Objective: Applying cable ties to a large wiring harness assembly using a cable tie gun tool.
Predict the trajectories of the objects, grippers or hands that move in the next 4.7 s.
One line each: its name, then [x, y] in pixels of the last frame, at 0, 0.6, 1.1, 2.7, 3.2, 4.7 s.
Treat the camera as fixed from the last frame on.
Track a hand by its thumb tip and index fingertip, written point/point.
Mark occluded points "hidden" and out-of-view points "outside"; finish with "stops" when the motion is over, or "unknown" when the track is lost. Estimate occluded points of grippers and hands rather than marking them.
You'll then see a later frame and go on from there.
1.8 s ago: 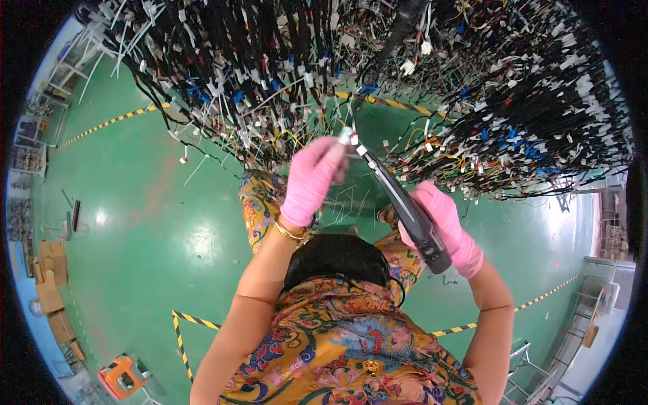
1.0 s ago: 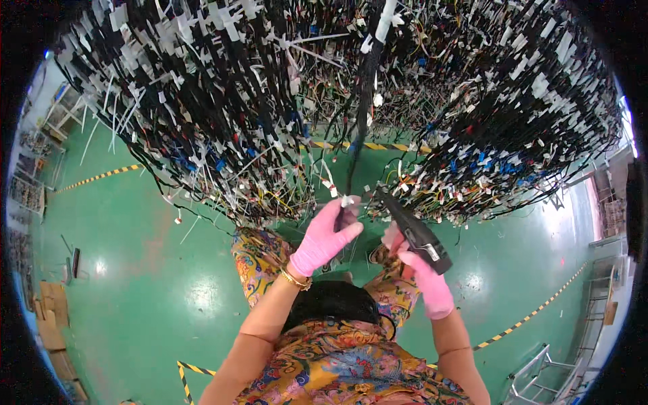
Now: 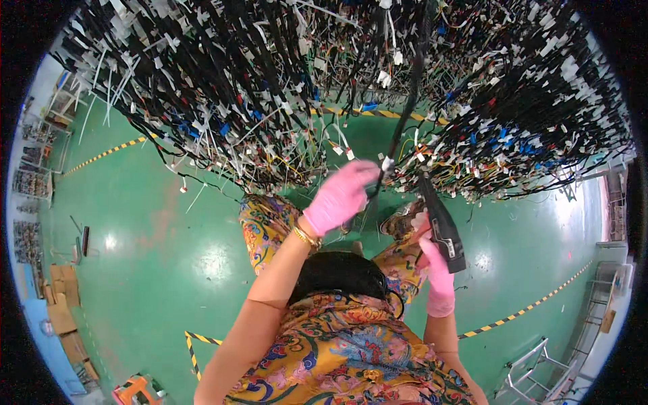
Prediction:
black cable tie gun with red trigger: [441, 228] [433, 233] [405, 229] [393, 242] [412, 240] [396, 251]
black wiring harness with white connectors: [411, 101] [386, 92] [386, 125] [375, 116] [364, 112] [371, 126]
left hand: [361, 185]/[373, 163] [350, 152]/[351, 146] [331, 184]/[334, 181] [325, 181]/[327, 179] [312, 179]/[317, 179] [325, 191]/[329, 191]
right hand: [420, 242]/[428, 216] [412, 240]/[417, 218] [391, 239]/[394, 214] [381, 245]/[382, 220] [393, 247]/[397, 221] [397, 242]/[389, 228]

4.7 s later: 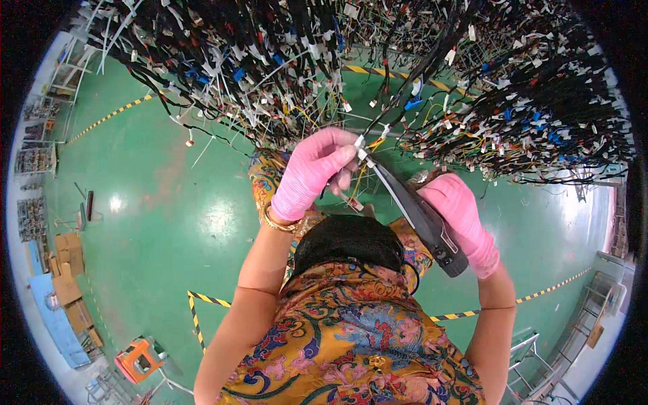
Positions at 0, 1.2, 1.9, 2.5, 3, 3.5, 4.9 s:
black cable tie gun with red trigger: [423, 221] [420, 193] [462, 212] [452, 209] [435, 182] [432, 201] [408, 193]
black wiring harness with white connectors: [410, 81] [375, 67] [375, 56] [378, 86] [336, 86] [371, 86] [341, 85]
left hand: [353, 146]/[356, 147] [354, 139]/[346, 114] [376, 120]/[363, 114] [364, 170]/[366, 167] [335, 137]/[361, 133] [363, 138]/[385, 138] [381, 152]/[378, 159]
right hand: [425, 211]/[418, 194] [428, 203]/[436, 173] [448, 213]/[457, 202] [431, 214]/[439, 194] [419, 196]/[420, 174] [418, 218]/[416, 182] [420, 207]/[425, 176]

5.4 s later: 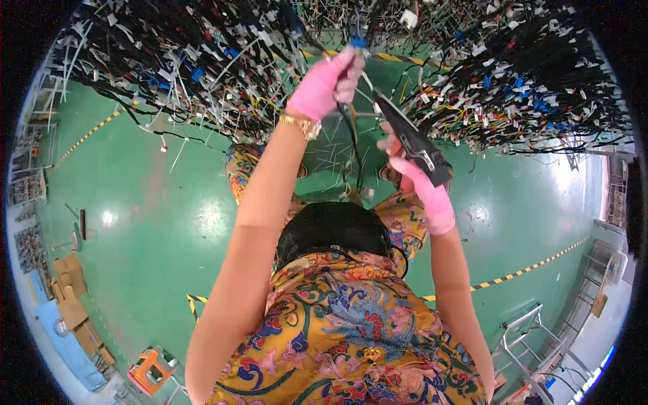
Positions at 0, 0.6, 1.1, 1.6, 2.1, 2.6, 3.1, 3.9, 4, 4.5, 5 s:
black cable tie gun with red trigger: [415, 146] [442, 140] [457, 133] [534, 205] [544, 194] [496, 150] [407, 177] [367, 186] [368, 187] [410, 183] [382, 184]
black wiring harness with white connectors: [334, 59] [347, 49] [401, 60] [509, 86] [515, 83] [362, 64] [340, 66] [362, 67] [361, 67] [328, 63] [330, 70]
left hand: [346, 48]/[359, 67] [342, 17]/[351, 28] [419, 65]/[421, 66] [361, 53]/[350, 46] [404, 72]/[392, 44] [346, 120]/[346, 122] [328, 131]/[333, 128] [358, 145]/[350, 147] [359, 145]/[351, 147] [312, 133]/[324, 139] [290, 125]/[312, 133]
right hand: [396, 160]/[392, 130] [420, 154]/[424, 126] [432, 149]/[433, 119] [515, 206]/[522, 185] [528, 188]/[533, 176] [483, 143]/[490, 143] [398, 185]/[401, 162] [387, 196]/[385, 159] [386, 197]/[383, 160] [390, 193]/[402, 161] [367, 207]/[364, 175]

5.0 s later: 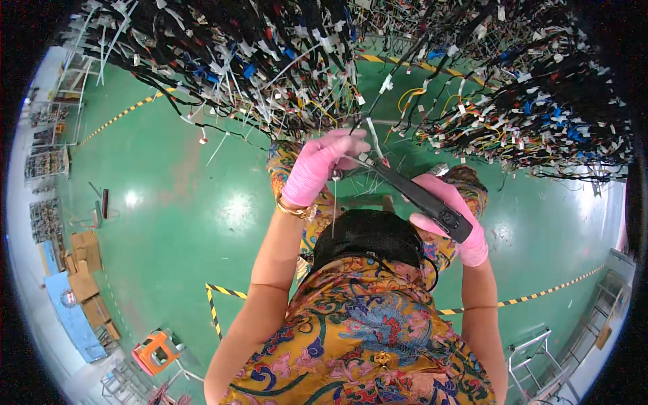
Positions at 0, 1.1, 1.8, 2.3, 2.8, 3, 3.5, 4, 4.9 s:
black cable tie gun with red trigger: [427, 202] [426, 204] [428, 205] [412, 216] [407, 199] [404, 194] [429, 187] [438, 178] [441, 228]
black wiring harness with white connectors: [387, 84] [397, 90] [399, 90] [403, 91] [381, 81] [403, 89] [383, 71] [419, 85] [412, 92]
left hand: [344, 135]/[363, 143] [357, 140]/[377, 154] [361, 139]/[382, 153] [360, 140]/[382, 148] [379, 148]/[381, 152] [389, 159]/[381, 164] [346, 94]/[376, 92] [386, 181]/[391, 175] [383, 163]/[384, 153]
right hand: [412, 223]/[410, 191] [412, 224]/[412, 190] [416, 225]/[413, 191] [401, 227]/[403, 201] [416, 206]/[417, 177] [422, 204]/[423, 173] [405, 220]/[395, 186] [419, 203]/[407, 168] [419, 247]/[420, 218]

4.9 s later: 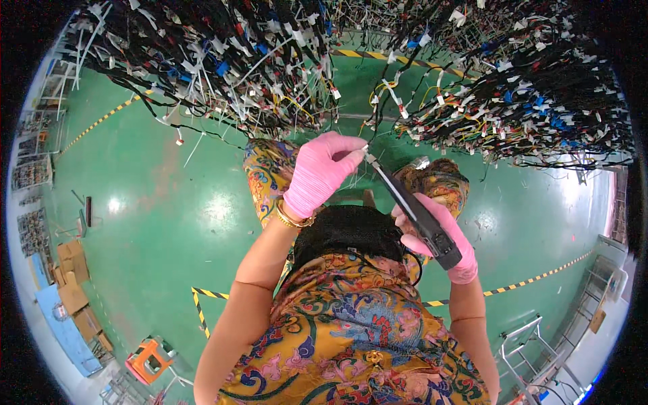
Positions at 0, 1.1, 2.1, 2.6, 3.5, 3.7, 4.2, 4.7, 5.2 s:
black cable tie gun with red trigger: [422, 220] [401, 215] [471, 192] [466, 193] [478, 227] [478, 227] [474, 216] [477, 207] [465, 196]
black wiring harness with white connectors: [389, 84] [376, 80] [407, 29] [407, 29] outside outside outside [560, 18] hidden
left hand: [360, 156]/[361, 146] [349, 148]/[352, 134] [330, 115]/[336, 120] [428, 40]/outside outside outside unknown
right hand: [400, 240]/[400, 211] [395, 221]/[401, 196] [453, 204]/[454, 175] [447, 206]/[452, 183] [465, 229]/[466, 211] [464, 231]/[465, 211] [462, 219]/[459, 206] [462, 209]/[458, 194] [448, 199]/[445, 182]

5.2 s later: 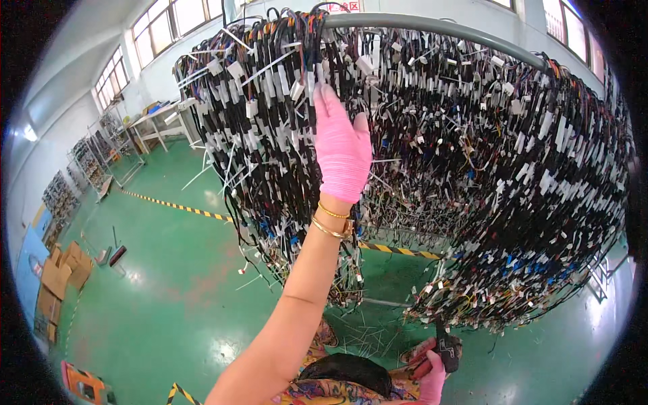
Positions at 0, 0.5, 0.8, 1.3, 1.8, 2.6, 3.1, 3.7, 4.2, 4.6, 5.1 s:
black cable tie gun with red trigger: [447, 350] [461, 359] [458, 356] [453, 356] [459, 358] [497, 314] [508, 217] [503, 235] [481, 247] [476, 263] [529, 274]
black wiring harness with white connectors: [320, 91] [483, 95] [475, 151] [468, 135] [433, 177] [399, 192] [404, 192] [413, 201] [412, 197] [415, 199] [437, 201]
left hand: [359, 115]/[327, 89] [497, 83]/[487, 73] [467, 126]/[467, 105] [477, 95]/[482, 97] [445, 169]/[426, 128] [410, 177]/[416, 197] [411, 176]/[419, 202] [424, 183]/[433, 204] [429, 189]/[432, 195] [435, 211]/[431, 190] [448, 200]/[448, 196]
right hand: [431, 353]/[431, 343] [446, 363]/[445, 354] [440, 362]/[448, 347] [437, 362]/[444, 347] [441, 363]/[448, 352] [475, 321]/[479, 301] [488, 238]/[483, 194] [479, 246]/[484, 224] [483, 247]/[487, 221] [475, 268]/[489, 241] [512, 282]/[515, 257]

